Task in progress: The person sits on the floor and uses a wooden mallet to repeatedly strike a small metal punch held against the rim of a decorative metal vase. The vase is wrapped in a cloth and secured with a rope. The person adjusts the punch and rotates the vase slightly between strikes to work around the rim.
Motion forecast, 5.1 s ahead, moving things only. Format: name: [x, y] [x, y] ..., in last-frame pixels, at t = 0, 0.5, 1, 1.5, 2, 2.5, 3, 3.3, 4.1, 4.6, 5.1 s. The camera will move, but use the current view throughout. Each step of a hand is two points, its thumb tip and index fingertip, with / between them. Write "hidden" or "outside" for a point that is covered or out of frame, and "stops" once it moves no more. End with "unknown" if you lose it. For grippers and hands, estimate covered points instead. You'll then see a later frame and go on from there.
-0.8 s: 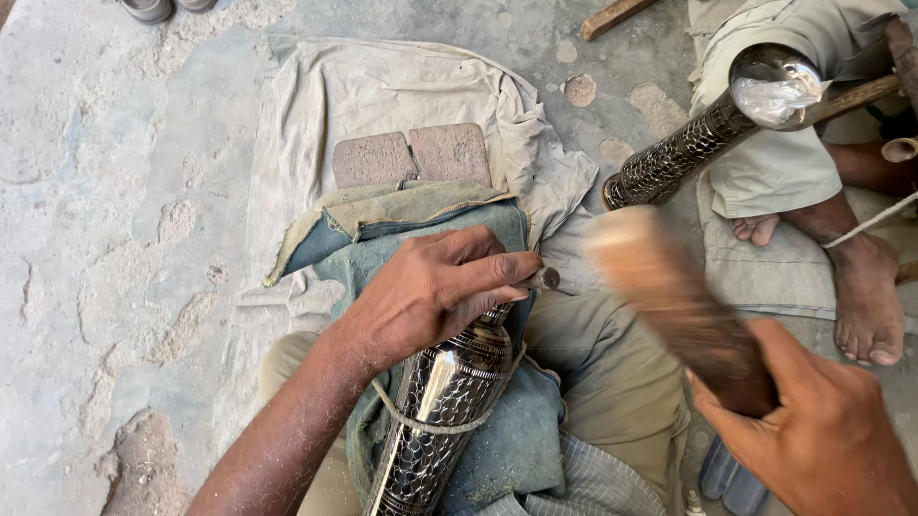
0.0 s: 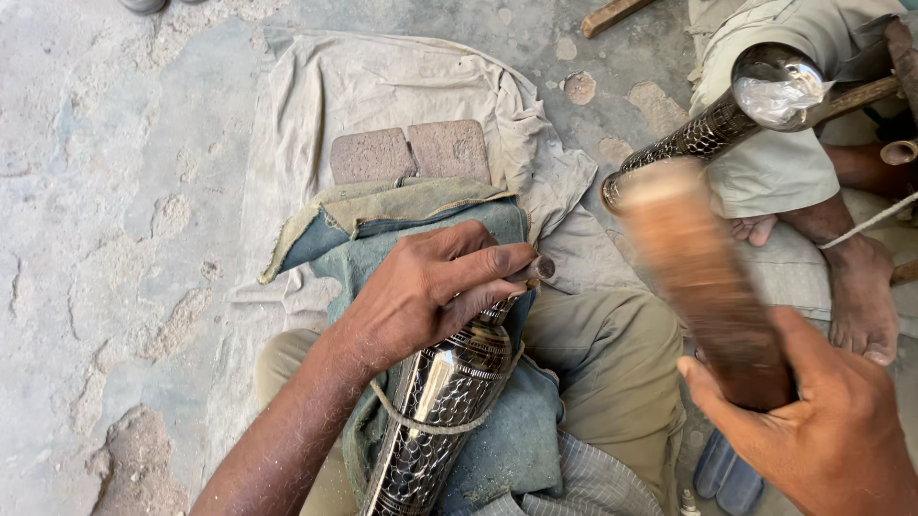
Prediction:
wooden mallet stick: [706, 287] [728, 260] [680, 274] [656, 301] [844, 261] [644, 322] [747, 263] [871, 213] [598, 394] [653, 368] [651, 338]
small metal punch: [534, 269] [533, 265] [530, 261] [510, 268] [515, 257] [513, 254] [511, 251] [519, 256] [496, 271] [546, 283] [543, 289]
left hand: [516, 297]/[531, 255] [516, 293]/[524, 252] [515, 292]/[526, 247] [510, 293]/[515, 254] [511, 287]/[511, 250] [516, 296]/[525, 256] [511, 290]/[506, 247] [512, 290]/[513, 245] [496, 305]/[493, 262] [530, 309]/[544, 274] [520, 306]/[548, 270]
right hand: [692, 375]/[723, 326] [706, 360]/[732, 320] [702, 356]/[730, 321] [707, 351]/[728, 296] [707, 377]/[740, 358] [696, 377]/[732, 325] [706, 368]/[746, 332] [717, 344]/[744, 319] [571, 419]/[579, 397] [610, 449]/[631, 400] [638, 404]/[678, 358]

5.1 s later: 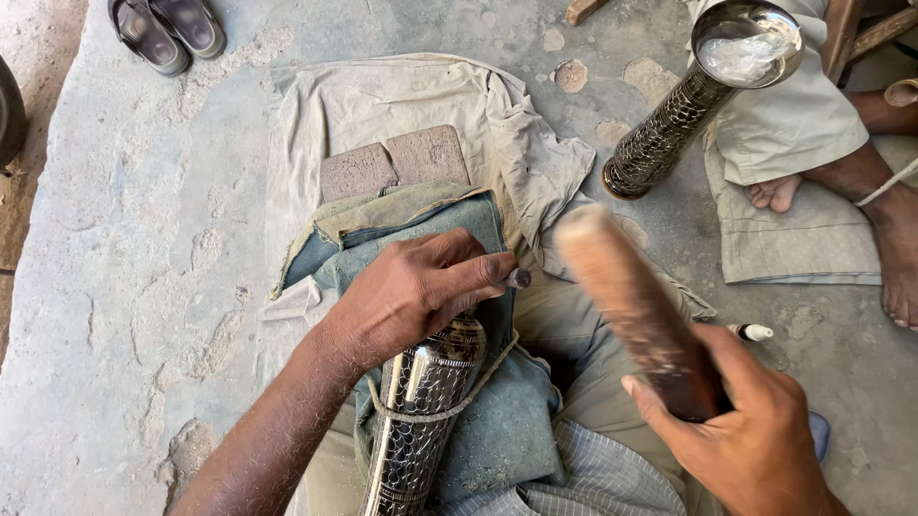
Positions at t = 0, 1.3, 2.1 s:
wooden mallet stick: [645, 318] [697, 320] [672, 287]
right hand: [638, 387]/[675, 336] [631, 390]/[658, 366] [632, 379]/[666, 343]

